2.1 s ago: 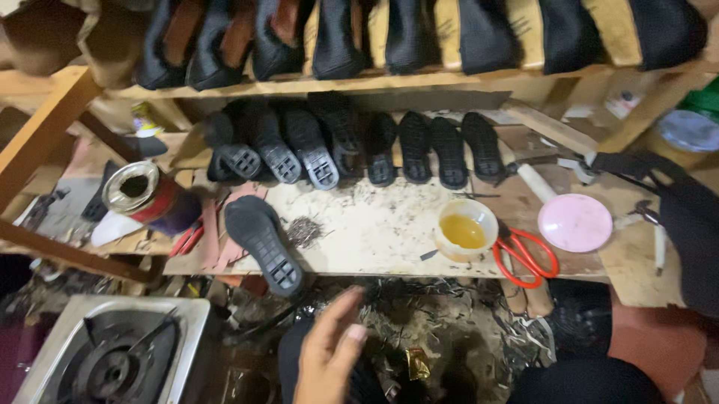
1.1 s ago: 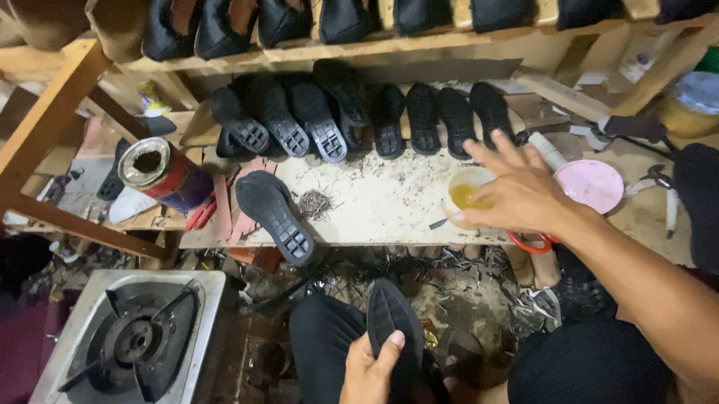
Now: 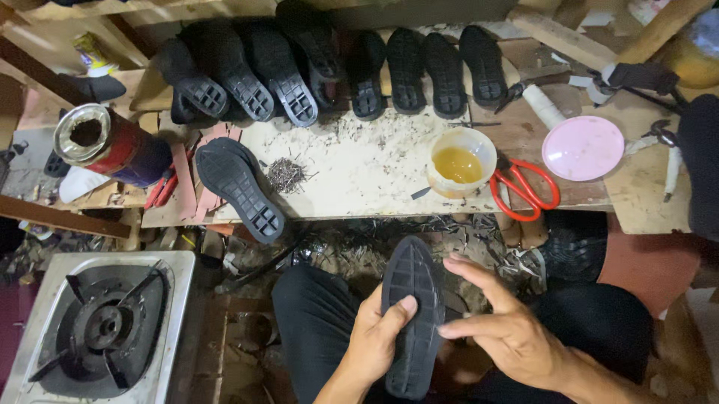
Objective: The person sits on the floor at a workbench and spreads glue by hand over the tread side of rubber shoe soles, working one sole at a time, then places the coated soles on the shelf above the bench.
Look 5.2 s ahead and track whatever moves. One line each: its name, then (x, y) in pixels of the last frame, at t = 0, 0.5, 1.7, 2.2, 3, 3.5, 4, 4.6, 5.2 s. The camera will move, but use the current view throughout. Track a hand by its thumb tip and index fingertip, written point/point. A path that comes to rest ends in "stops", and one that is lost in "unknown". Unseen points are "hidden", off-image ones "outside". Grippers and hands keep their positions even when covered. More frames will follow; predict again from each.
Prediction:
black rubber shoe sole: (412, 316) (420, 303) (403, 284) (393, 276) (396, 227) (424, 223) (398, 218) (393, 215) (445, 278)
left hand: (409, 303)/(420, 289) (419, 315)/(431, 294) (391, 278)/(402, 263) (400, 300)/(397, 258) (401, 246)/(402, 208) (424, 244)/(424, 199) (409, 239)/(408, 199) (422, 241)/(404, 208) (437, 301)/(435, 256)
right hand: (466, 325)/(443, 321) (462, 301)/(449, 277) (464, 339)/(452, 296) (452, 277)/(444, 245) (476, 204)/(480, 184) (471, 247)/(443, 230) (471, 259)/(450, 258) (465, 263)/(463, 227) (453, 243)/(428, 199)

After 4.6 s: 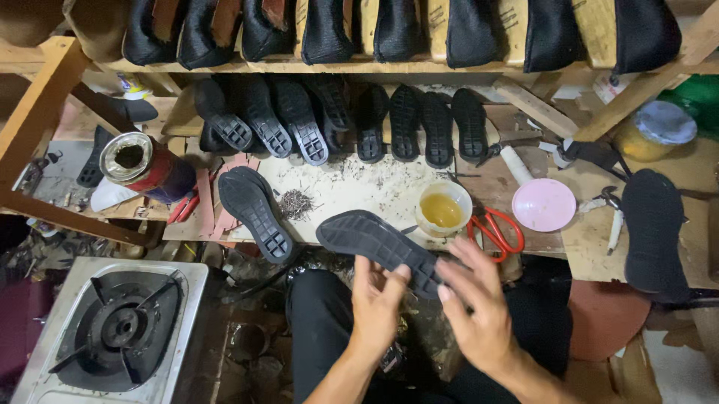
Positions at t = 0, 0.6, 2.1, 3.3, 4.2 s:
black rubber shoe sole: (384, 248) (425, 306) (402, 296) (395, 287) (368, 255)
left hand: (408, 272)/(394, 242) (417, 326)/(419, 286) (398, 294)/(400, 265) (393, 311)/(396, 259) (379, 276)/(368, 238)
right hand: (443, 294)/(442, 263) (433, 276)/(415, 237) (436, 280)/(407, 264) (433, 292)/(412, 280) (434, 294)/(407, 293)

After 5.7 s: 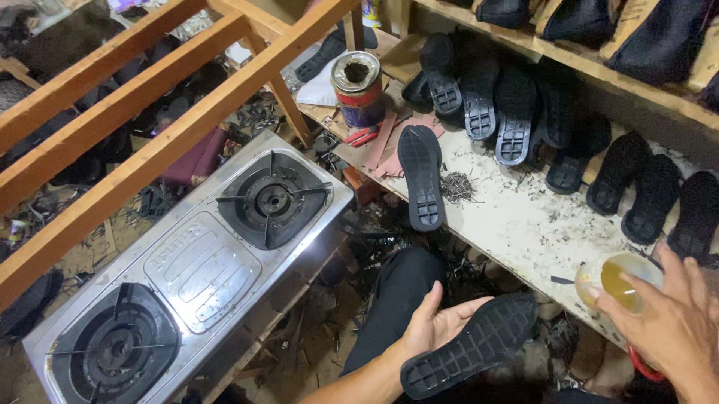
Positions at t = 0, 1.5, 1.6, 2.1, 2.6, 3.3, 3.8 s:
black rubber shoe sole: (472, 346) (472, 327) (467, 320) (459, 336) (483, 309) (487, 302) (467, 185)
left hand: (438, 282)/(501, 304) (433, 258)/(507, 275) (434, 255)/(501, 270) (429, 278)/(479, 295) (426, 257)/(495, 268) (441, 253)/(499, 256) (417, 177)/(451, 141)
right hand: (593, 297)/(626, 276) (506, 339)/(513, 311) (485, 352)/(493, 328) (583, 312)/(589, 314) (471, 389)/(465, 348) (477, 390)/(479, 353) unknown

